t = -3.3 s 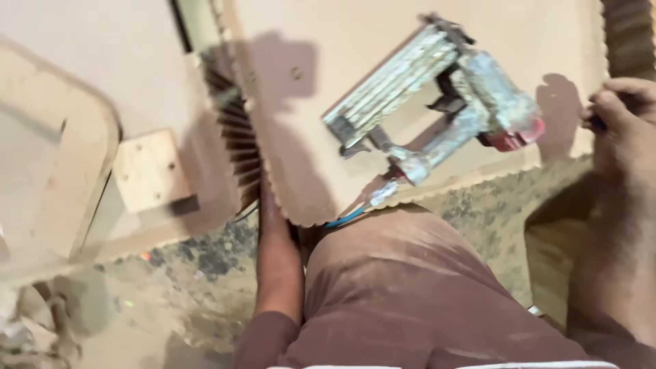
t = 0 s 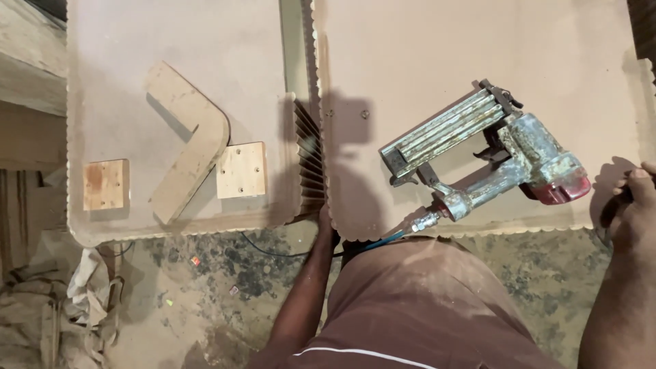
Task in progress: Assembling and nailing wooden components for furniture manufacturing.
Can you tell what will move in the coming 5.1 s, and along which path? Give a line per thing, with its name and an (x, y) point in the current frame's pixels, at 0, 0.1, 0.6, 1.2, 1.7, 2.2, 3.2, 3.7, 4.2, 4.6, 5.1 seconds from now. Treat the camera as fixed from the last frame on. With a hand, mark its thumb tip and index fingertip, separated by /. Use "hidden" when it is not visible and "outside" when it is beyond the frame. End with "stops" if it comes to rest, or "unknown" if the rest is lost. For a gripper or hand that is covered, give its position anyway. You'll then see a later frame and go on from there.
worn pneumatic nail gun with red head: (490, 154) (490, 154) (490, 154) (490, 154) (490, 154) (451, 148) (439, 167) (439, 164) (438, 148) (473, 157) (465, 168)
round black exhaust cap: hidden hidden (604, 187) (624, 202) (619, 210) (614, 219) (591, 194) (623, 179) (618, 151) (595, 144) (599, 141)
left hand: (330, 197)/(342, 198) (331, 197)/(341, 196) (340, 202)/(341, 196) (326, 217)/(327, 211) (340, 222)/(338, 215) (453, 182)/(463, 180) (469, 206)/(443, 181) (458, 197)/(431, 168) (458, 178)/(435, 165) (472, 188)/(440, 184) (508, 196)/(484, 147)
right hand: (631, 182)/(637, 172) (629, 179)/(637, 170) (619, 181)/(617, 180) (633, 189)/(635, 174) (589, 192)/(588, 181) (601, 228)/(617, 187) (581, 211)/(589, 175) (613, 202)/(633, 153) (605, 173)/(634, 119) (583, 166)/(607, 117) (586, 167)/(613, 115)

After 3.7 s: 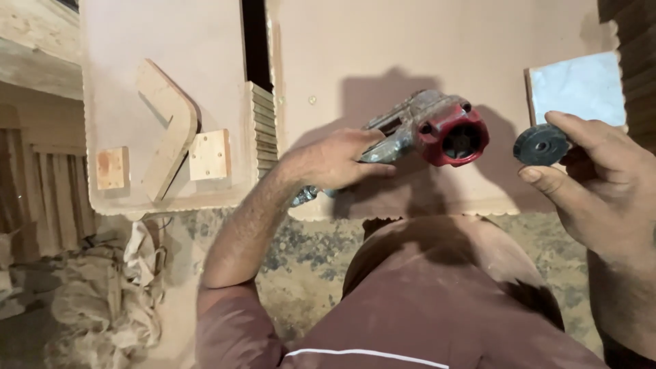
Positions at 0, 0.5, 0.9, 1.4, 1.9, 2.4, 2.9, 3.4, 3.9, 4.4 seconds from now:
worn pneumatic nail gun with red head: (405, 135) (399, 120) (430, 126) (419, 137) (418, 140) (427, 132) (394, 127) (367, 116) (409, 95) (445, 89)
round black exhaust cap: (540, 145) (512, 116) (485, 110) (479, 106) (488, 102) (466, 106) (438, 96) (387, 56) (420, 71) (432, 75)
left hand: (389, 168)/(377, 140) (378, 150)/(376, 138) (390, 160)/(373, 156) (414, 166)/(402, 118) (426, 88)/(452, 67) (458, 131)/(455, 81) (430, 135)/(437, 79) (385, 87)/(385, 46) (417, 97)/(408, 48) (432, 106)/(427, 46)
right hand: (532, 169)/(548, 116) (506, 140)/(519, 80) (478, 133)/(492, 80) (470, 134)/(491, 78) (474, 133)/(494, 74) (465, 142)/(465, 75) (478, 138)/(491, 51) (526, 173)/(533, 159) (550, 134)/(551, 130) (458, 74)/(455, 63)

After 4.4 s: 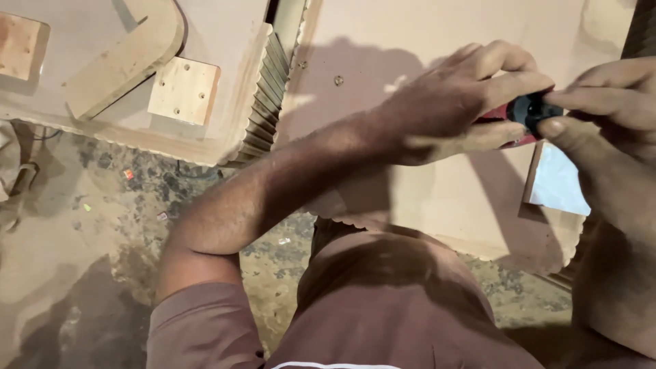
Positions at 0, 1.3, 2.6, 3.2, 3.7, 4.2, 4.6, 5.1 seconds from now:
worn pneumatic nail gun with red head: (487, 121) (489, 120) (488, 120) (463, 128) (467, 129) (472, 134) (489, 139) (496, 142)
left hand: (522, 143)/(550, 81) (518, 142)/(549, 81) (515, 144)/(537, 86) (470, 91)/(507, 55) (505, 88)/(510, 67) (518, 94)/(542, 81) (538, 112)/(554, 98) (544, 124)/(539, 118)
right hand: (557, 120)/(561, 109) (546, 116)/(542, 109) (550, 119)/(545, 101) (529, 132)/(568, 81) (534, 129)/(569, 88) (535, 129)/(566, 87) (535, 132)/(565, 90) (530, 138)/(565, 94)

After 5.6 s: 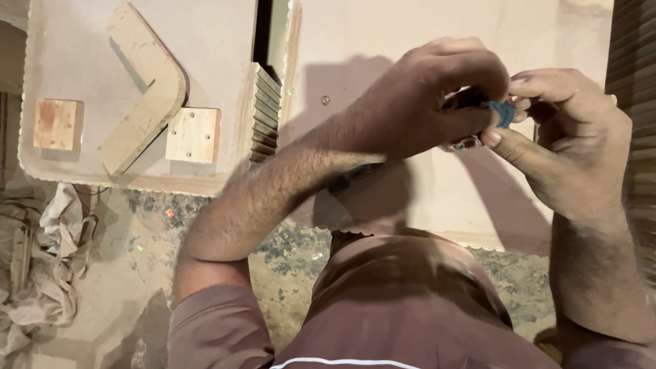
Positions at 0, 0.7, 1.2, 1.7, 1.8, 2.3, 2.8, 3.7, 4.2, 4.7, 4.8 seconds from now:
worn pneumatic nail gun with red head: (456, 142) (460, 145) (459, 144) (464, 147) (465, 145) (439, 150) (413, 161) (404, 169) stops
round black exhaust cap: (496, 113) (503, 114) (504, 113) (507, 114) (507, 113) (500, 112) (508, 113) (494, 122) (494, 128) (495, 135) (497, 130)
small dark screw: hidden hidden hidden hidden hidden (499, 108) (505, 111) (493, 118) (494, 122) (495, 128) (495, 129)
left hand: (497, 118)/(490, 110) (503, 110)/(529, 56) (504, 111)/(537, 53) (504, 118)/(537, 50) (497, 110)/(538, 50) (493, 98)/(532, 33) (498, 99)/(550, 45) (496, 104)/(557, 23) (494, 104)/(565, 32) (501, 105)/(568, 56) (496, 98)/(572, 63)
right hand: (490, 134)/(511, 89) (494, 137)/(517, 88) (494, 136)/(516, 88) (497, 134)/(524, 86) (500, 134)/(527, 85) (497, 132)/(529, 92) (504, 127)/(537, 94) (494, 140)/(528, 100) (493, 142)/(527, 103) (495, 146)/(531, 104) (494, 149)/(531, 105)

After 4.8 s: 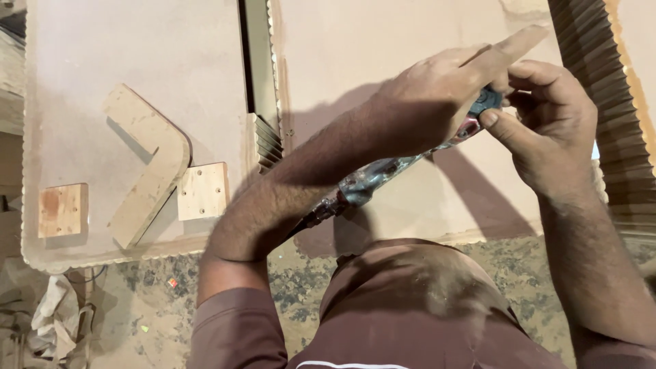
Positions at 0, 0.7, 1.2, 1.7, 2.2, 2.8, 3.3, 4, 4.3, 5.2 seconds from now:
worn pneumatic nail gun with red head: (415, 157) (415, 158) (418, 157) (418, 158) (417, 157) (410, 153) (408, 165) (411, 172) stops
round black exhaust cap: (485, 99) (490, 97) (490, 100) (489, 103) (491, 102) (472, 96) (470, 119) (473, 127) (475, 121) (474, 128)
left hand: (476, 75)/(530, 26) (483, 90)/(523, 16) (477, 93)/(532, 11) (499, 96)/(552, 26) (500, 91)/(554, 15) (477, 142)/(487, 55) (474, 156)/(470, 87) (472, 165)/(475, 99) (473, 160)/(473, 97) (473, 168)/(476, 99)
right hand: (487, 115)/(507, 72) (485, 118)/(505, 83) (487, 118)/(503, 80) (488, 117)/(505, 81) (490, 116)/(505, 77) (496, 115)/(500, 88) (488, 122)/(483, 106) (488, 138)/(503, 113) (502, 138)/(491, 112) (503, 137)/(506, 114)

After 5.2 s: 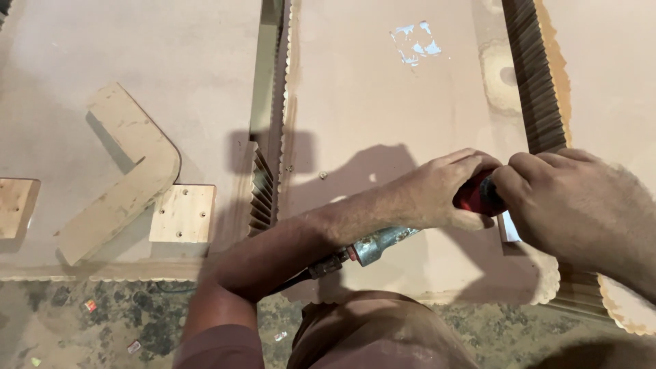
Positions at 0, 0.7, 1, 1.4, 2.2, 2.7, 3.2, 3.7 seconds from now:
round black exhaust cap: (492, 190) (499, 194) (502, 197) (503, 198) (509, 194) (510, 198) (514, 201) hidden
left hand: (491, 226)/(496, 165) (496, 234)/(504, 168) (500, 235)/(505, 171) (494, 236)/(507, 173) (500, 230)/(510, 169) (497, 228)/(512, 169) (500, 236)/(517, 177) (509, 224)/(512, 187)
right hand: (517, 203)/(519, 184) (533, 220)/(513, 187) (535, 217)/(525, 190) (523, 204)/(534, 201) (546, 219)/(516, 187) (533, 212)/(517, 189) (532, 203)/(538, 201) (438, 241)/(427, 226)

